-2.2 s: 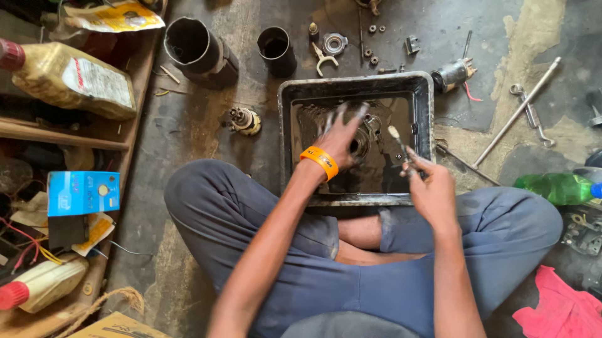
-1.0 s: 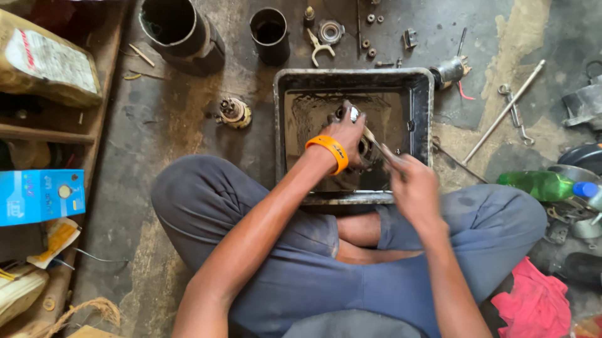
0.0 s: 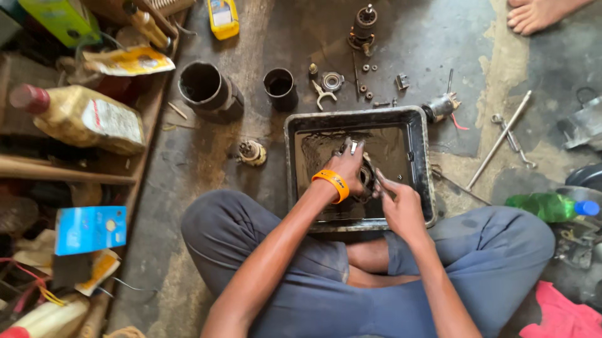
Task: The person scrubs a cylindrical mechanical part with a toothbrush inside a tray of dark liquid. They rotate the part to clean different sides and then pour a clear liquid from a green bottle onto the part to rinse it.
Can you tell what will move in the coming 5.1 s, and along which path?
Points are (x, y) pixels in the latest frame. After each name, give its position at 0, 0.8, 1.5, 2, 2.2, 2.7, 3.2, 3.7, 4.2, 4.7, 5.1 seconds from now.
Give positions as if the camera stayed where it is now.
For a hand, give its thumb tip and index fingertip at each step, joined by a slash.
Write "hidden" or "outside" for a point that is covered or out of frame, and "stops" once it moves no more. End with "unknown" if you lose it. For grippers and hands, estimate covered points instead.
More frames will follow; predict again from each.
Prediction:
cylindrical metal motor housing: (358, 171) (375, 165) (385, 161) (386, 164) (387, 164) (388, 168) (379, 158) (376, 153) (384, 154) stops
toothbrush: (378, 179) (411, 201) (404, 188) (404, 205) (403, 197) (403, 200) (415, 202) (398, 205) (392, 178) (397, 181) (400, 181)
left hand: (362, 193)/(359, 142) (377, 193)/(357, 132) (378, 186)/(391, 139) (375, 184)/(396, 139) (378, 187)/(397, 142) (377, 186)/(401, 144) (373, 176)/(377, 125) (389, 175)/(385, 123) (379, 175)/(397, 132) (382, 175)/(401, 132) (382, 178)/(403, 134)
right hand: (385, 195)/(382, 181) (421, 213)/(417, 202) (426, 204)/(418, 193) (403, 204)/(394, 197) (411, 210)/(402, 204) (415, 211)/(408, 204) (429, 217)/(421, 203) (420, 211)/(414, 203) (398, 183)/(396, 178) (402, 191)/(398, 182) (406, 197)/(398, 180)

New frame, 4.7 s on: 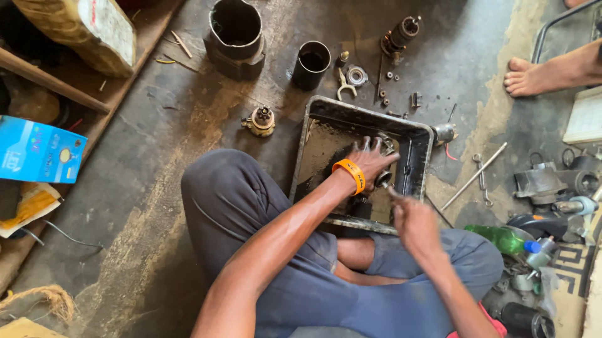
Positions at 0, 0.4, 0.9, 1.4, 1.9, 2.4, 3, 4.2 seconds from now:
toothbrush: (393, 194) (392, 195) (385, 210) (386, 215) (402, 214) (379, 213) (386, 185) (379, 201)
left hand: (368, 185)/(399, 153) (368, 187)/(401, 154) (371, 178)/(402, 160) (380, 174)/(404, 165) (369, 172)/(399, 157) (361, 183)/(392, 140) (368, 183)/(385, 141) (356, 184)/(389, 156)
right hand: (397, 204)/(393, 195) (394, 210)/(391, 193) (387, 212)/(382, 202) (389, 219)/(384, 209) (408, 219)/(404, 206) (387, 222)/(385, 212) (391, 197)/(384, 188) (376, 209)/(372, 197)

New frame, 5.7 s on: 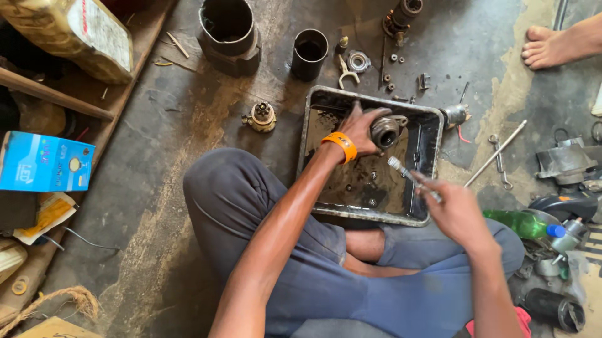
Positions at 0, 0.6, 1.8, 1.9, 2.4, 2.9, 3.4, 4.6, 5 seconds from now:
cylindrical metal motor housing: (384, 131) (371, 155) (376, 155) (374, 158) (374, 155) (374, 151) (373, 145) (374, 154) (373, 158)
toothbrush: (412, 178) (402, 190) (387, 213) (387, 199) (391, 190) (393, 194) (403, 176) (387, 194) (391, 188)
left hand: (381, 151)/(389, 106) (364, 166)/(375, 143) (365, 172)/(383, 145) (364, 177)/(377, 147) (387, 161)/(376, 147) (366, 149)/(380, 128) (366, 163)/(378, 130) (363, 169)/(379, 139) (363, 169)/(381, 140)
right hand: (421, 194)/(413, 176) (403, 200)/(394, 184) (378, 200)/(370, 192) (386, 205)/(381, 186) (389, 192)/(388, 180) (406, 202)/(404, 203) (419, 193)/(411, 186) (384, 188)/(376, 180) (396, 195)/(393, 190)

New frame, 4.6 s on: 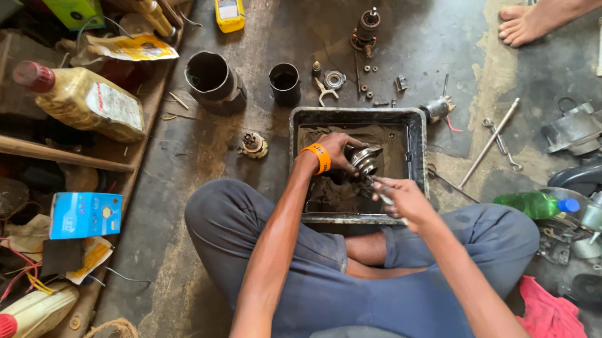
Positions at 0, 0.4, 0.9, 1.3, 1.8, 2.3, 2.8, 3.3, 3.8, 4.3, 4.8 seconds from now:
cylindrical metal motor housing: (361, 159) (361, 163) (361, 161) (361, 161) (361, 161) (359, 158) (367, 147) (362, 138) (356, 151) (362, 154) (365, 154)
toothbrush: (383, 195) (382, 188) (387, 189) (391, 183) (387, 181) (385, 192) (393, 185) (391, 173) (379, 187) (380, 190) (386, 187)
left hand: (353, 175)/(364, 143) (354, 174)/(366, 144) (356, 175)/(362, 144) (356, 173)/(364, 145) (355, 174)/(364, 148) (346, 167)/(368, 149) (358, 159)/(358, 125) (363, 131)/(348, 120) (356, 119)/(346, 123) (367, 126)/(359, 126) (369, 122)/(359, 119)
right hand: (378, 190)/(370, 183) (388, 194)/(385, 190) (398, 196)/(388, 184) (403, 197)/(394, 187) (393, 196)/(388, 194) (395, 201)/(389, 192) (401, 193)/(397, 187) (396, 180)/(393, 175) (384, 190)/(378, 187) (379, 195)/(375, 193) (392, 197)/(388, 193)

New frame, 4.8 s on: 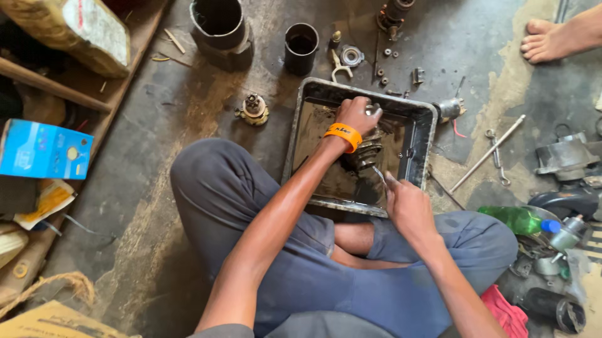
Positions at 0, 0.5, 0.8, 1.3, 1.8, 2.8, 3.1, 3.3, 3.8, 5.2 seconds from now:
cylindrical metal motor housing: (367, 143) (364, 138) (364, 146) (357, 143) (356, 144) (357, 133) (356, 133) (363, 139) (367, 146) (365, 134)
toothbrush: (383, 181) (373, 179) (383, 184) (378, 176) (374, 186) (389, 180) (375, 179) (372, 184) (396, 190) (389, 172)
left hand: (380, 109)/(369, 104) (381, 103)/(366, 104) (382, 109)/(370, 112) (370, 101)/(357, 105) (374, 106)/(361, 108) (369, 158)/(350, 116) (372, 152)/(347, 114) (367, 161)/(366, 123) (356, 159)/(351, 122) (335, 151)/(368, 112)
right hand: (387, 192)/(384, 188) (375, 187)/(373, 181) (385, 193)/(379, 185) (382, 191)/(379, 177) (381, 199)/(378, 184) (392, 190)/(391, 184) (379, 182)/(376, 174) (373, 190)/(373, 185) (409, 205)/(401, 192) (397, 189)/(394, 178)

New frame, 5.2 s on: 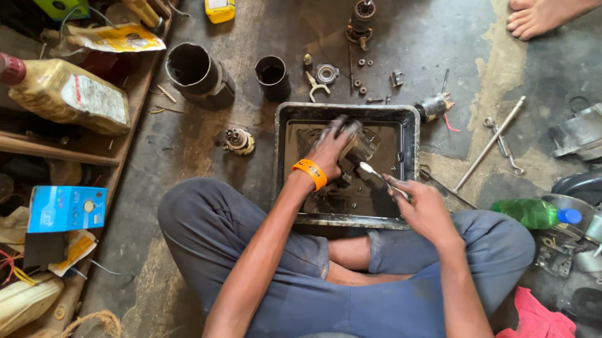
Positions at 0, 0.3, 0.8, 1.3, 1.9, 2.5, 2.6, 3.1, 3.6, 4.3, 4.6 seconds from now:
toothbrush: (384, 179) (371, 194) (364, 167) (383, 156) (377, 153) (373, 137) (373, 133) (375, 138) (372, 142) (381, 146) (387, 152)
left hand: (332, 167)/(354, 125) (348, 188)/(328, 138) (344, 179)/(329, 142) (342, 174)/(327, 139) (341, 172)/(328, 140) (343, 173)/(328, 138) (345, 172)/(329, 140) (340, 171)/(335, 130) (337, 162)/(333, 132) (336, 167)/(327, 134) (335, 168)/(318, 128)
right hand: (394, 195)/(390, 184) (385, 204)/(378, 194) (378, 181)/(373, 177) (385, 175)/(383, 169) (381, 165)/(377, 154) (375, 149)/(374, 145) (376, 147)/(373, 144) (375, 142)/(374, 143) (379, 152)/(376, 145) (391, 155)/(387, 143) (392, 163)/(390, 152)

